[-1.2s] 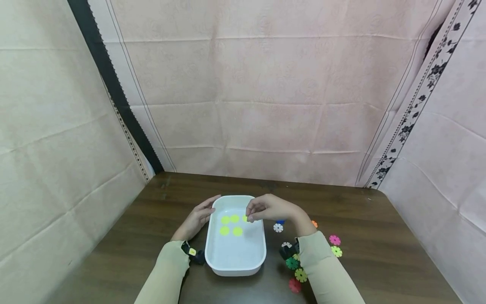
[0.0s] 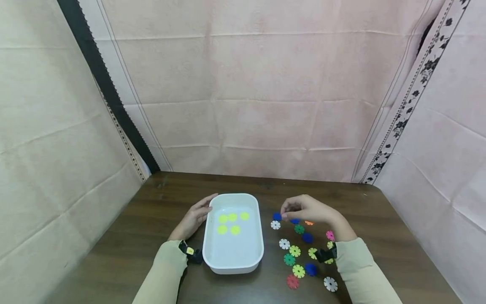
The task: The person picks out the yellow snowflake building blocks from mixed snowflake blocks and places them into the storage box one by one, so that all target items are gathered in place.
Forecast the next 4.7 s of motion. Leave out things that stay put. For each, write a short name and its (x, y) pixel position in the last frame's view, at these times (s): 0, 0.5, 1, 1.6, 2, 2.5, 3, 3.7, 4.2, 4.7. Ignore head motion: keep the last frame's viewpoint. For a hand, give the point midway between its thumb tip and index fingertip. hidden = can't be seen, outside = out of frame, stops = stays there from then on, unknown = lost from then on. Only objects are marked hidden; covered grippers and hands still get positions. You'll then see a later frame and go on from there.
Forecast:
yellow snowflake block: (313, 253) (313, 253) (313, 253) (314, 252) (313, 252) (313, 252) (312, 248) (311, 246) (306, 241) (285, 230)
right hand: (281, 217) (301, 231) (309, 249) (311, 253) (311, 253) (312, 252) (310, 247) (309, 243) (304, 238) (282, 227)

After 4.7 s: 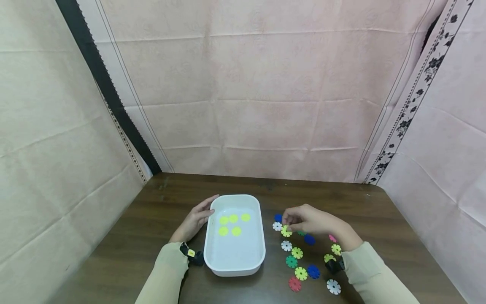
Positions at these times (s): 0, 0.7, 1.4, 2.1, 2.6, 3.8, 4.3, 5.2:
yellow snowflake block: (286, 231) (255, 221) (250, 231) stops
right hand: (284, 229) (252, 218) (245, 228) (241, 224) (238, 220) (241, 215) (247, 216) (270, 213)

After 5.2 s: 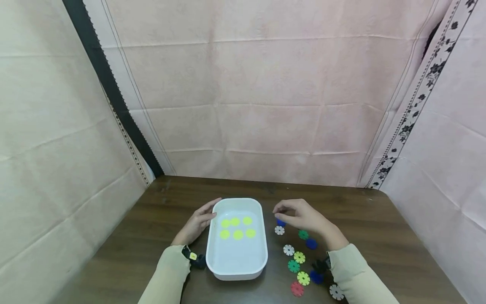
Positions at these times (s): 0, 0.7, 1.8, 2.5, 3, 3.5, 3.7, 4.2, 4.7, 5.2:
yellow snowflake block: (299, 257) (299, 257) (298, 255) (298, 256) (299, 256) (300, 256) (298, 254) (298, 252) (294, 245) (272, 227)
right hand: (272, 216) (296, 225) (297, 255) (296, 256) (297, 257) (298, 257) (297, 255) (295, 250) (292, 242) (269, 225)

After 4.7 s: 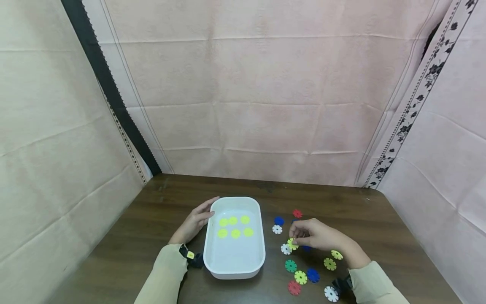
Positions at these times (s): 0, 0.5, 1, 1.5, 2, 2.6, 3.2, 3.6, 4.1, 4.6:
yellow snowflake block: (292, 244) (270, 227) (233, 220) (222, 230) (223, 242) (224, 246) stops
right hand: (290, 241) (268, 224) (230, 216) (219, 226) (219, 237) (218, 232) (213, 227) (217, 224) (230, 224) (239, 226)

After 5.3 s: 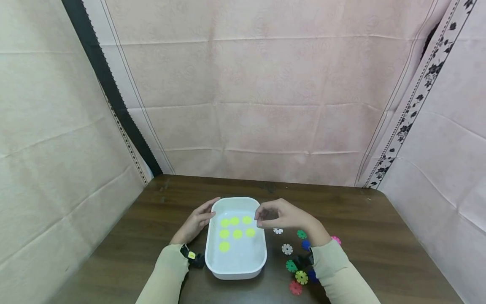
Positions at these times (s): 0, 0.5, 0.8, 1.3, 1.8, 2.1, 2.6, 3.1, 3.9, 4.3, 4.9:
yellow snowflake block: (338, 253) (338, 253) (338, 253) (338, 253) (338, 253) (337, 252) (333, 251) (334, 251) (331, 245) (303, 234) (254, 228)
right hand: (256, 223) (277, 226) (295, 227) (314, 236) (346, 253) (342, 254) (335, 251) (334, 251) (330, 242) (303, 232) (253, 224)

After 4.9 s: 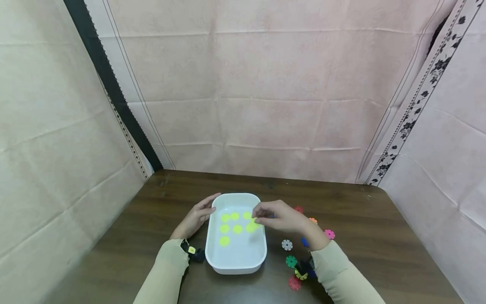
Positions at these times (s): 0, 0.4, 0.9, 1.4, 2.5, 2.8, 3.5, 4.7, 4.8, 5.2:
yellow snowflake block: (254, 225) (239, 235) (238, 239) stops
right hand: (253, 221) (235, 232) (235, 235) (235, 228) (281, 222) (301, 232) (330, 249) (330, 255) (329, 256) (325, 254)

